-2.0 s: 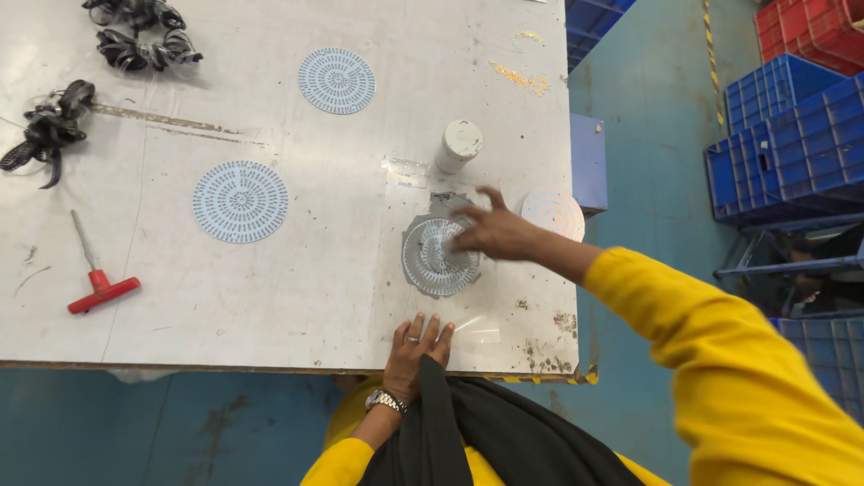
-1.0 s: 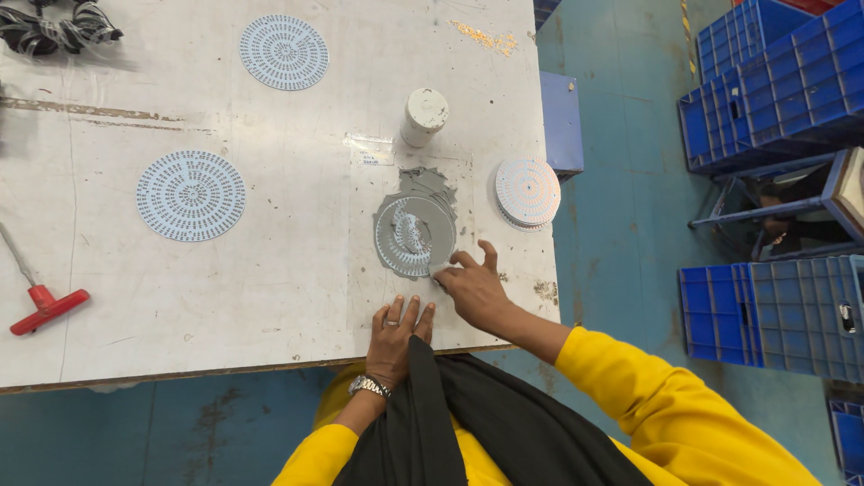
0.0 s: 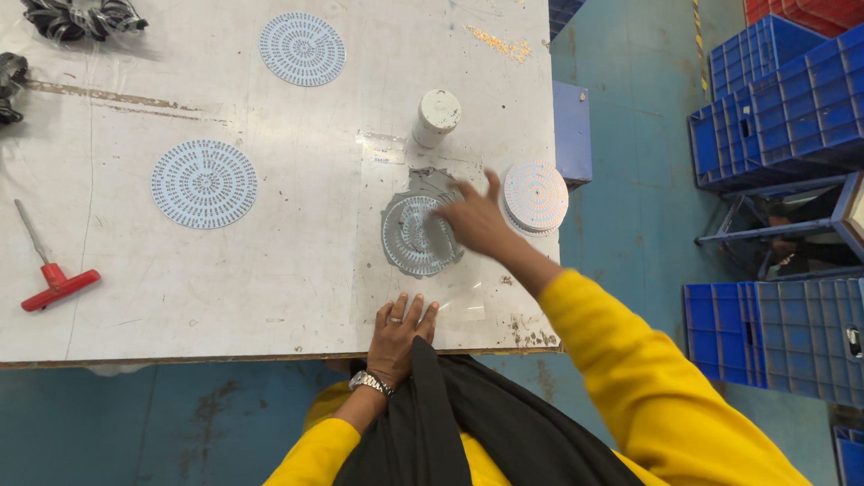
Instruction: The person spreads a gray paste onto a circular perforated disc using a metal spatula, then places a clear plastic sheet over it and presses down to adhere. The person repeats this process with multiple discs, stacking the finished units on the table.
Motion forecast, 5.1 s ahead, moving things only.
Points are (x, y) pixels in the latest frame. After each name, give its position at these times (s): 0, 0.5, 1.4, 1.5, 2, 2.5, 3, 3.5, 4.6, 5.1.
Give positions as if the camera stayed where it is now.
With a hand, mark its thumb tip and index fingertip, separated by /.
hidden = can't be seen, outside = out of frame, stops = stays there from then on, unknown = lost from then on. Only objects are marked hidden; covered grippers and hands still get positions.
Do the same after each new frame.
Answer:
flat metal spatula blade: (435, 225) (422, 256) (397, 233) (404, 239) (441, 268) (445, 187) (382, 197) (446, 224) (401, 213) (456, 255)
left hand: (431, 325)/(433, 303) (417, 328)/(420, 306) (435, 330)/(439, 309) (433, 330)/(437, 308) (433, 325)/(437, 304) (431, 309)/(433, 286) (418, 326)/(421, 304) (428, 330)/(431, 306) (424, 347)/(426, 323) (426, 343)/(428, 320)
right hand: (456, 220)/(433, 221) (441, 261)/(427, 263) (414, 231)/(399, 242) (413, 247)/(403, 256) (458, 276)/(457, 275) (461, 189)/(438, 184) (395, 191)/(381, 204) (470, 216)/(447, 223) (412, 216)/(399, 227) (475, 244)/(455, 254)

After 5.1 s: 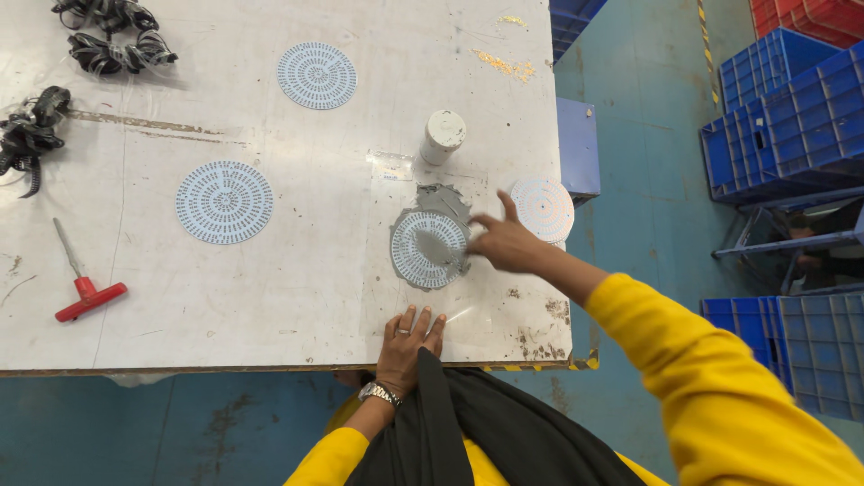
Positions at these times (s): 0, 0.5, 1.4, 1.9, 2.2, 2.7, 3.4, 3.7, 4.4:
flat metal spatula blade: (466, 257) (442, 260) (452, 214) (447, 226) (433, 250) (441, 225) (479, 281) (446, 203) (456, 180)
clear plastic stencil sheet: (428, 250) (428, 250) (428, 250) (428, 250) (428, 250) (428, 250) (428, 250) (419, 253) (429, 223)
left hand: (438, 336)/(440, 315) (443, 341)/(446, 322) (450, 326)/(453, 305) (450, 331)/(453, 309) (450, 328)/(454, 308) (447, 332)/(450, 312) (455, 359)/(460, 335) (422, 332)/(430, 326) (463, 252)/(460, 261)
right hand: (483, 247)/(465, 256) (451, 259)/(448, 266) (468, 210)/(454, 219) (472, 224)/(450, 231) (440, 250)/(441, 255) (454, 226)/(443, 231) (508, 282)/(487, 288) (459, 204)/(455, 151) (510, 286)/(519, 272)

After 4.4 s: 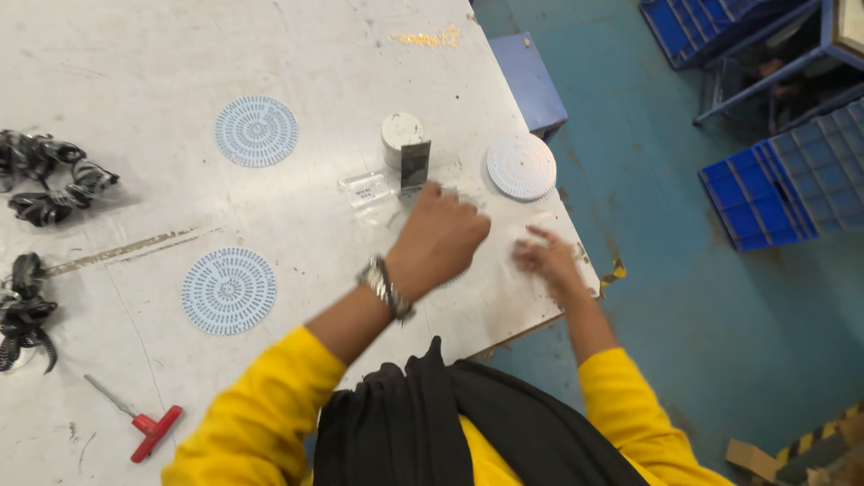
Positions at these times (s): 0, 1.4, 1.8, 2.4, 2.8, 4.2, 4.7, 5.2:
clear plastic stencil sheet: (412, 212) (389, 194) (460, 157) (448, 163) (438, 215) (447, 261) (449, 260) (443, 234)
round white patterned disc: (521, 165) (521, 165) (530, 158) (541, 157) (483, 247) (452, 248) (454, 247) (455, 256)
left hand: (461, 232)/(463, 242) (457, 163)/(466, 168) (462, 157)/(474, 157) (479, 168)/(485, 167) (504, 235)/(510, 229) (486, 317)/(483, 289) (487, 313)/(484, 287) (475, 266)/(475, 249)
right hand: (524, 243)/(526, 223) (521, 192)/(542, 162) (506, 180)/(562, 114) (570, 144)/(574, 139) (520, 227)/(513, 218) (487, 268)/(495, 227) (487, 268)/(489, 226) (487, 274)/(494, 242)

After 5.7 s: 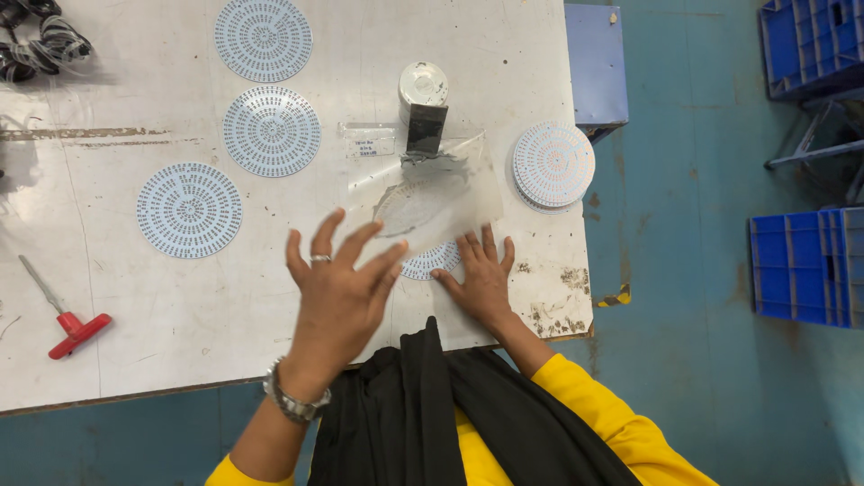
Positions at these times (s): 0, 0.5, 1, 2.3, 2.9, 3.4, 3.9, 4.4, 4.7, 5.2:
clear plastic stencil sheet: (424, 197) (424, 231) stops
left hand: (397, 274)/(403, 252) (426, 323)/(430, 289) stops
right hand: (437, 276)/(461, 229) (460, 264)/(468, 245) (460, 262)/(470, 225) (460, 257)/(475, 223) (466, 261)/(472, 229) (475, 268)/(472, 219) (472, 264)/(472, 220) (457, 256)/(472, 218) stops

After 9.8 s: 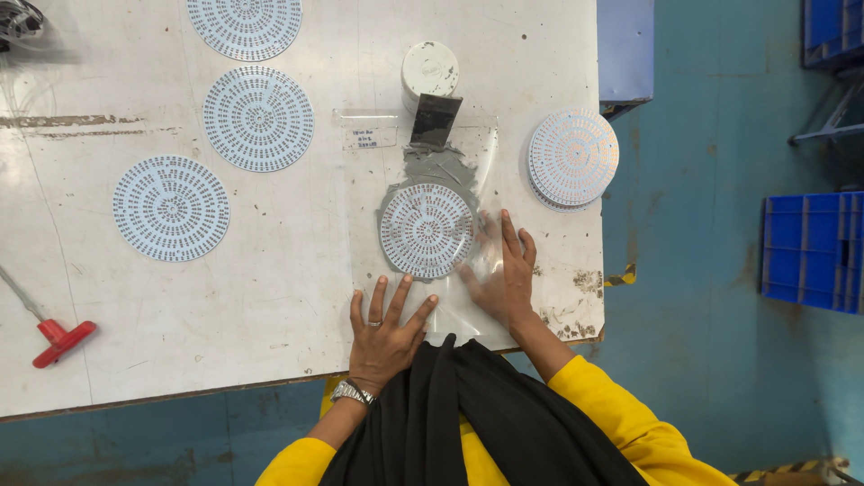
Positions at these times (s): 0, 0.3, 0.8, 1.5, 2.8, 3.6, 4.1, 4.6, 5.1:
flat metal spatula blade: (435, 120) (435, 120) (435, 120) (435, 120) (435, 120) (435, 120) (435, 120) (433, 145) (431, 158)
right hand: (461, 267)/(477, 230) (460, 269)/(477, 231) (460, 269)/(477, 230) (464, 268)/(481, 232) (470, 272)/(487, 228) (516, 274)/(519, 246) (480, 149)/(504, 84) (444, 145)/(441, 135) (451, 164)/(441, 162)

